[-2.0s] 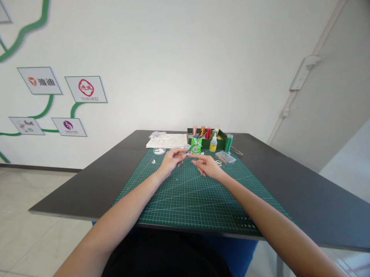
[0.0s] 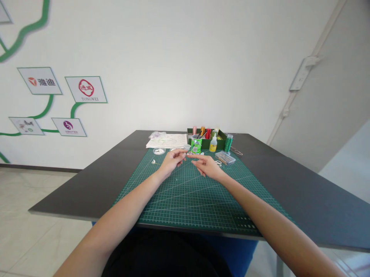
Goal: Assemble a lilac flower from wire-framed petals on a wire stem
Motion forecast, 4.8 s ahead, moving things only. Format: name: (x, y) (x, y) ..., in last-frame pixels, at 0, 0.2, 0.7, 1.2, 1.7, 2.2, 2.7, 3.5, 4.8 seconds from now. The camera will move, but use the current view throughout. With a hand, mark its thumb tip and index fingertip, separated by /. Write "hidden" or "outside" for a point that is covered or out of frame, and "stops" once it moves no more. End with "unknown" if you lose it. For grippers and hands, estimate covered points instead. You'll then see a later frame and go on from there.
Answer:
green wire stem with lilac petals: (190, 148) (190, 148) (190, 149) (190, 149) (192, 154) (192, 156) (192, 157) (192, 159) (199, 171)
left hand: (187, 154)/(188, 152) (187, 155)/(189, 151) (188, 155)/(189, 151) (187, 155)/(188, 152) (184, 158)/(188, 156) (184, 159)/(188, 158) (184, 160)/(189, 158) (184, 161)/(189, 162) (190, 170)/(194, 172)
right hand: (192, 162)/(187, 156) (192, 162)/(187, 155) (192, 162)/(188, 154) (192, 163)/(186, 158) (192, 162)/(187, 163) (194, 159)/(190, 160) (195, 158)/(192, 159) (195, 159)/(190, 160) (203, 153)/(196, 151)

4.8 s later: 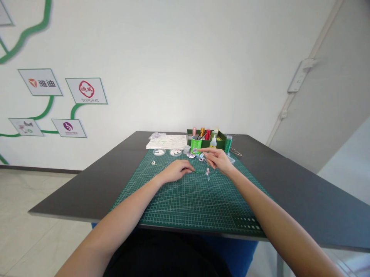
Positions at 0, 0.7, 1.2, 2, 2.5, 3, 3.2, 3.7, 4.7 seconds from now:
green wire stem with lilac petals: (200, 172) (203, 172) (203, 164) (199, 157) (196, 153) (195, 150) (195, 149) (192, 148) (188, 147)
left hand: (191, 171)/(195, 172) (194, 172)/(198, 173) (195, 167)/(197, 168) (192, 161)/(193, 159) (190, 158)/(191, 154) (189, 156)/(190, 153) (188, 155)/(190, 152) (187, 154)/(188, 151) (185, 153)/(186, 150)
right hand: (204, 153)/(197, 151) (203, 154)/(198, 151) (201, 158)/(196, 155) (197, 163)/(194, 162) (196, 165)/(193, 164) (196, 166)/(192, 164) (195, 167)/(191, 165) (196, 167)/(192, 167) (196, 166)/(193, 168)

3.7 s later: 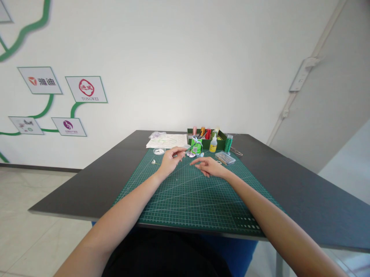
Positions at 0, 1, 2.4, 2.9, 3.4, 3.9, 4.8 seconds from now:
right hand: (195, 167)/(191, 166) (195, 166)/(193, 168) (194, 169)/(191, 171) (194, 170)/(192, 173) (192, 172)/(191, 175) (190, 175)/(188, 177) (189, 173)/(185, 175)

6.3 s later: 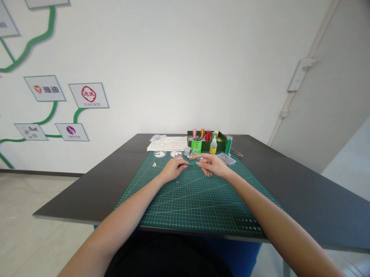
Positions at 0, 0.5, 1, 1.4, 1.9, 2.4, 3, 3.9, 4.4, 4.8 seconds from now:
green wire stem with lilac petals: (194, 164) (196, 166) (198, 171) (199, 173) (201, 171) (199, 160) (195, 153) (185, 147) (187, 149) (180, 144)
left hand: (187, 166)/(190, 166) (188, 167)/(192, 168) (189, 170)/(194, 171) (191, 172)/(195, 174) (194, 170)/(198, 171) (191, 163)/(194, 162) (188, 158)/(189, 157) (182, 154)/(183, 151) (183, 156)/(184, 153) (178, 152)/(178, 149)
right hand: (196, 164)/(190, 159) (199, 163)/(192, 158) (198, 163)/(192, 159) (200, 162)/(193, 158) (201, 161)/(196, 158) (199, 167)/(195, 165) (198, 168)/(192, 163) (203, 159)/(196, 155) (200, 164)/(192, 161) (208, 156)/(204, 154)

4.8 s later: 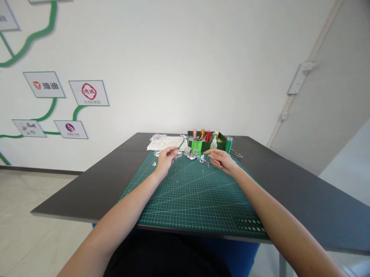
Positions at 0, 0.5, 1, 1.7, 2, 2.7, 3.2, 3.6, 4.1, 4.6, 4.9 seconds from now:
green wire stem with lilac petals: (181, 144) (180, 143) (178, 142) (173, 139) (175, 140) (191, 149) (194, 150) (195, 152) (194, 153) (194, 155) (195, 159)
left hand: (179, 151)/(179, 148) (178, 150)/(177, 148) (177, 149)/(176, 147) (173, 146)/(172, 144) (174, 147)/(174, 144) (186, 154)/(187, 152) (188, 156)/(189, 153) (189, 157)/(191, 154) (187, 157)/(190, 155) (186, 159)/(191, 157) (188, 162)/(192, 161)
right hand: (209, 156)/(205, 154) (212, 155)/(210, 153) (221, 154)/(221, 152) (225, 156)/(226, 153) (227, 156)/(228, 152) (198, 159)/(195, 151) (193, 163)/(188, 157) (198, 159)/(193, 159) (197, 162)/(192, 162) (200, 161)/(195, 162) (204, 161)/(198, 161)

